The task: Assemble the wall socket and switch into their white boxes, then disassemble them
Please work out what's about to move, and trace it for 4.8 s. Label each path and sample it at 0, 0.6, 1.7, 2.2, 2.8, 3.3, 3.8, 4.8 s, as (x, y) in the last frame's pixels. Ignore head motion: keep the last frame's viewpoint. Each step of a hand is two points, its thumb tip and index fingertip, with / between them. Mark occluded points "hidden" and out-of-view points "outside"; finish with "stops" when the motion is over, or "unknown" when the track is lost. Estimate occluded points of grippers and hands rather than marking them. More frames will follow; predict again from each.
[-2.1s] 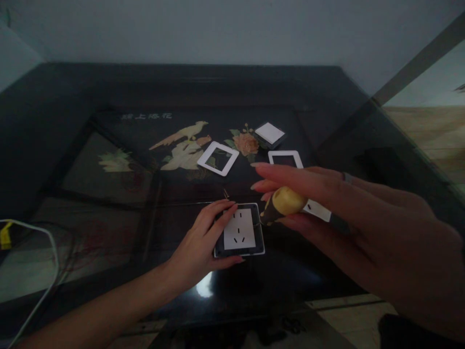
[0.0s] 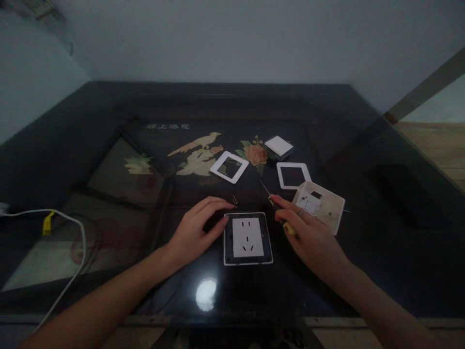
yellow and black screwdriver: (277, 207) (261, 202) stops
small metal screw: hidden hidden (232, 170) (231, 216) (222, 211) (225, 213) (228, 218) (228, 219)
left hand: (225, 216)/(233, 208) (221, 171)/(226, 171) (225, 171)/(233, 157) (229, 229)/(234, 227) (231, 236)/(235, 239) (231, 235)/(235, 238) (231, 240)/(233, 240) (230, 237)/(229, 242)
right hand: (289, 221)/(273, 221) (278, 226)/(263, 212) (277, 234)/(263, 220) (256, 261)/(250, 223) stops

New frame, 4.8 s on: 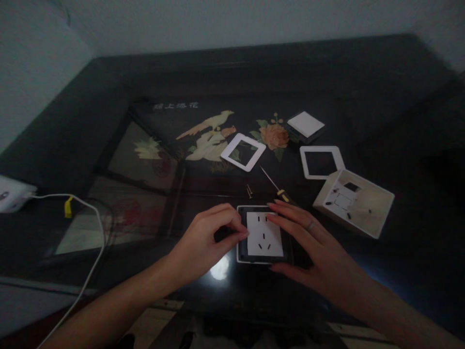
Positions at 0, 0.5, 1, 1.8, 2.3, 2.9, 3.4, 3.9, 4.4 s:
open white mounting box: (355, 204) (355, 204) (355, 204) (355, 204) (355, 204) (355, 204) (355, 204) (362, 204) (390, 213)
left hand: (244, 232)/(242, 238) (243, 232)/(244, 235) (246, 230)/(244, 222) (246, 227)/(244, 221) (247, 227)/(243, 220) (248, 230)/(243, 224) (248, 231)/(244, 224) (304, 219)/(313, 209) (312, 214)/(314, 212)
right hand: (273, 258)/(266, 219) (273, 258)/(266, 219) (272, 258)/(266, 219) (272, 259)/(266, 220) (271, 261)/(265, 220) (272, 259)/(263, 222) (271, 261)/(263, 222) (347, 206)/(340, 186) (375, 203)/(368, 185)

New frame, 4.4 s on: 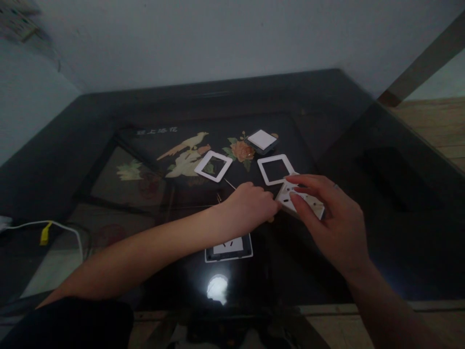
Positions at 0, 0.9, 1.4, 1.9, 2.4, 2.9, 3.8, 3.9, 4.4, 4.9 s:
yellow and black screwdriver: (247, 198) (157, 204) (155, 210) (173, 223) (185, 200) (183, 208) (179, 224) (184, 227) (184, 210) (190, 216)
open white mounting box: (301, 200) (250, 195) stops
left hand: (269, 211)/(272, 209) (128, 200)/(131, 178) (132, 211)/(127, 187) (188, 236)/(192, 216) (199, 224)/(196, 190) (197, 237)/(192, 239) (191, 232)/(192, 212) (181, 231)/(193, 203) (187, 234)/(192, 199) (190, 228)/(195, 199)
right hand: (293, 194)/(286, 182) (238, 257)/(228, 215) (238, 258)/(229, 216) (239, 256)/(229, 216) (240, 254)/(226, 215) (241, 254)/(227, 216) (239, 258)/(225, 211) (239, 256)/(225, 212) (241, 254)/(226, 215) (242, 256)/(228, 216)

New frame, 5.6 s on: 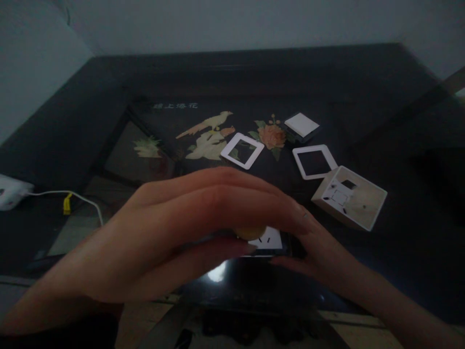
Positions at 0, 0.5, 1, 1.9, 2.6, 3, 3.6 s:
yellow and black screwdriver: (250, 233) (252, 225) (235, 216) (239, 209) (242, 215) (243, 213) (244, 211)
left hand: (253, 244)/(297, 235) (261, 244)/(287, 214) (249, 233)/(269, 216) (250, 225)/(286, 215) unknown

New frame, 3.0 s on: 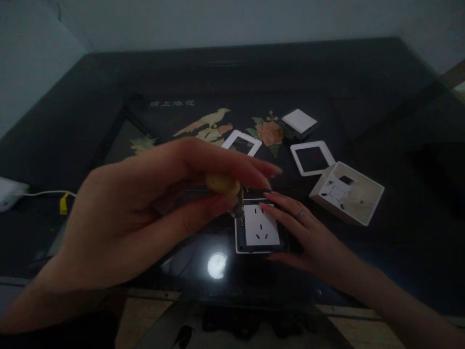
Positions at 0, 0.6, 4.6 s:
right hand: (272, 249)/(262, 208) (271, 251)/(262, 207) (270, 253)/(265, 198)

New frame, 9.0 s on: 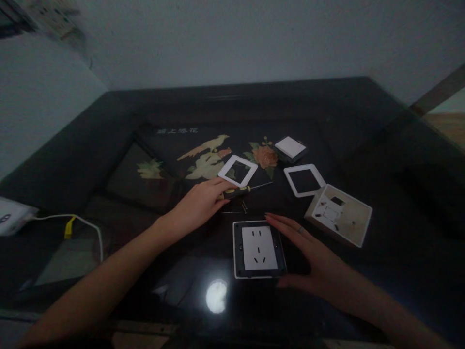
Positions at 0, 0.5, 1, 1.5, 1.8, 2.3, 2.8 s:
yellow and black screwdriver: (240, 191) (240, 190) (229, 202) stops
white square cover frame: (238, 171) (238, 171) (238, 171) (238, 171) (231, 169) (242, 149) (267, 225)
left hand: (227, 199)/(239, 188) (227, 195)/(236, 186) (226, 189)/(232, 182) (221, 187)/(225, 180) (219, 183)/(222, 177) (217, 174)/(223, 157) (245, 241)/(262, 176)
right hand: (277, 281)/(265, 219) (279, 249)/(270, 213) (292, 226)/(279, 216) (257, 179)/(252, 168) (226, 177)/(226, 166) (250, 148)/(241, 144) (274, 196)/(267, 206)

